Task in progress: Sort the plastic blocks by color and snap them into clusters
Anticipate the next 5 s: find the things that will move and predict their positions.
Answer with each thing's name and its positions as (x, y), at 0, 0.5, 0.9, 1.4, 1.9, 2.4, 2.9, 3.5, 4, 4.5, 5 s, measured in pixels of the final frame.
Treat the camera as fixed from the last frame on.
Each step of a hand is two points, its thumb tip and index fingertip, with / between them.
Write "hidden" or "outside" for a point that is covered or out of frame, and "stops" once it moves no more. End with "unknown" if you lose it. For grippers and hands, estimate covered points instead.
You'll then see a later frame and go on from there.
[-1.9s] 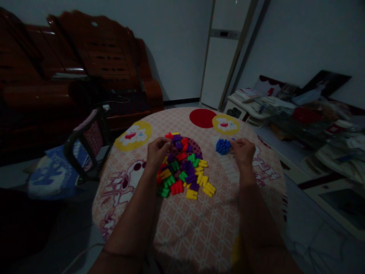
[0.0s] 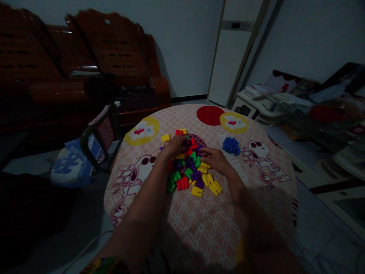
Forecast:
yellow plastic block: hidden hidden hidden hidden (219, 150) (258, 149) (255, 146) (261, 148) (261, 148) (261, 148) hidden
yellow plastic block: hidden hidden (189, 168) (189, 168) (189, 168) (189, 168) (192, 170) (207, 149) (208, 147) (212, 149) (257, 147)
left hand: (185, 149)/(188, 145) (162, 147)/(165, 146) (167, 146)/(168, 145) (166, 143)/(167, 144) (172, 138)/(173, 136) (188, 167)/(192, 164) (189, 170)/(191, 166) (208, 151)/(206, 147) (209, 149)/(207, 144) (212, 147)/(210, 138) (204, 148)/(203, 144)
right hand: (200, 159)/(198, 152) (208, 160)/(212, 163) (197, 162)/(191, 158) (192, 177)/(189, 171) (218, 150)/(218, 146) (256, 150)/(258, 144) (257, 149)/(256, 146) (234, 140)/(231, 141) (206, 149)/(204, 144) (213, 148)/(212, 147) (258, 150)/(258, 149)

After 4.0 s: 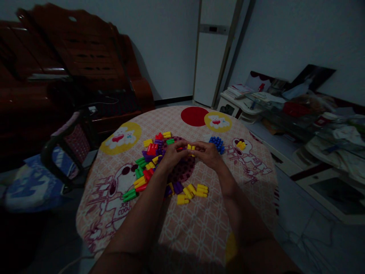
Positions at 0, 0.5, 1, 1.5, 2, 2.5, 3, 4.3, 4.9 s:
yellow plastic block: (191, 149) (195, 151) (240, 144) (237, 146) (241, 146) (241, 146) (241, 146) hidden hidden
yellow plastic block: (202, 191) (202, 191) (202, 191) (202, 191) (208, 181) (196, 155) (208, 149) hidden hidden
yellow plastic block: (190, 192) (190, 192) (190, 192) (190, 192) (190, 192) (190, 192) (190, 192) (195, 193) (195, 156)
left hand: (192, 151)/(192, 146) (195, 149)/(194, 140) (188, 150)/(188, 147) (195, 176)/(198, 171) (210, 187)/(206, 183) (193, 155)/(196, 151) (199, 154)/(198, 147) (198, 189)/(204, 186) (194, 147)/(195, 145)
right hand: (189, 152)/(187, 146) (196, 150)/(196, 149) (241, 147)/(242, 147) (241, 142)/(242, 142) (214, 142)/(213, 143) (203, 152)/(203, 155) (210, 149)/(213, 149) (227, 142)/(227, 143) (192, 154)/(198, 160)

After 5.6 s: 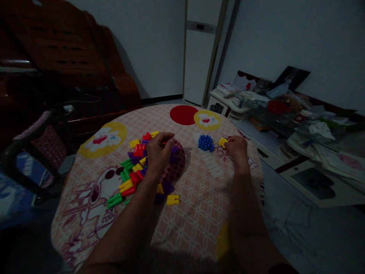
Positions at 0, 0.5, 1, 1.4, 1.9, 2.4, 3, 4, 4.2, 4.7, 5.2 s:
yellow plastic block: (155, 133) (155, 133) (155, 133) (160, 129) (192, 153) (195, 158) (239, 149) (235, 146) (234, 146) stops
left hand: (173, 140)/(174, 136) (138, 134)/(139, 130) (151, 133)/(152, 127) (161, 133)/(160, 130) (193, 151)/(190, 151) (192, 153)/(193, 151) (183, 145)/(185, 144) (183, 144)/(184, 144) (169, 139)/(169, 138) (132, 147)/(132, 142) (135, 145)/(132, 138)
right hand: (226, 144)/(225, 143) (227, 149)/(228, 147) (215, 139)/(214, 141) (199, 143)/(199, 144) (192, 150)/(188, 151) (197, 157)/(191, 158) (240, 148)/(241, 147) (231, 150)/(231, 147) (232, 151)/(232, 146) (238, 144)/(238, 138) (235, 142)/(235, 136)

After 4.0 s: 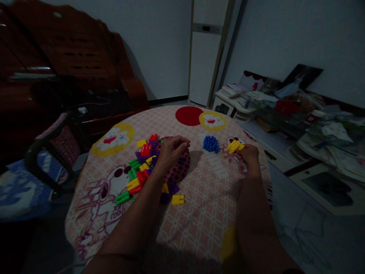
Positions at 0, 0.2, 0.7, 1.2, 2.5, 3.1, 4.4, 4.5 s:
yellow plastic block: (141, 143) (141, 143) (141, 143) (142, 141) (232, 145) (232, 145) hidden hidden
yellow plastic block: (144, 167) (144, 167) (144, 167) (144, 167) (144, 167) (144, 167) (152, 159) (154, 158)
left hand: (188, 144)/(189, 144) (174, 139)/(175, 138) (139, 147)/(139, 142) (142, 145)/(139, 138) (228, 139)/(230, 138) (226, 147)/(232, 141) (147, 167)/(147, 163) (152, 167)/(150, 161)
right hand: (237, 151)/(237, 148) (237, 152)/(238, 147) (244, 145)/(244, 139) (241, 143)/(241, 137) unknown

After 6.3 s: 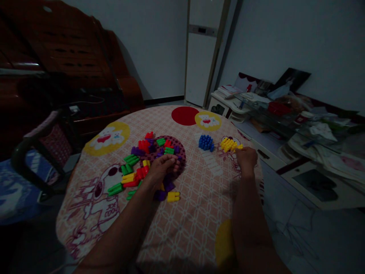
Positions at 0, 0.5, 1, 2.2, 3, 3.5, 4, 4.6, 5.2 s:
yellow plastic block: (128, 178) (128, 178) (128, 178) hidden (153, 165) (177, 162) (239, 149) (235, 153) (233, 151)
left hand: (178, 160)/(176, 159) (178, 160)/(176, 160) (177, 160)/(176, 160) (133, 174)/(134, 171) (154, 159)/(154, 159) (173, 161)/(173, 162) (175, 163)/(174, 164) (176, 164)/(174, 165) (178, 164)/(176, 165)
right hand: (237, 149)/(237, 150) (232, 152)/(236, 149) (231, 151)/(237, 148) (202, 148)/(201, 148) (182, 161)/(181, 158) (183, 163)/(180, 161) (242, 153)/(241, 151) (237, 158)/(239, 155) (231, 154)/(237, 152)

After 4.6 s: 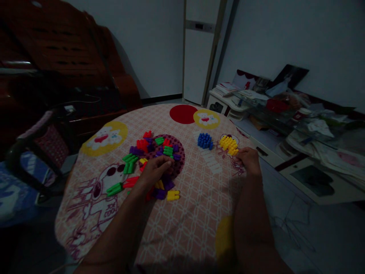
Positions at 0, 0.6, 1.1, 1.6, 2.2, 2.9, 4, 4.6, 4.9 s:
yellow plastic block: (160, 184) (160, 184) (160, 184) (160, 184) (158, 187) (163, 179) (166, 178) (229, 142) (226, 141)
yellow plastic block: (143, 161) (143, 161) (143, 161) (143, 161) (152, 163) (164, 166) (154, 156) stops
red plastic block: (140, 172) (140, 172) (140, 172) (140, 172) (147, 168) (168, 161) (173, 165) stops
left hand: (176, 162)/(173, 163) (177, 163)/(175, 164) (153, 158)/(153, 158) (121, 156)/(124, 154) (142, 167)/(152, 160) (167, 164)/(168, 163) (154, 156)/(154, 154) stops

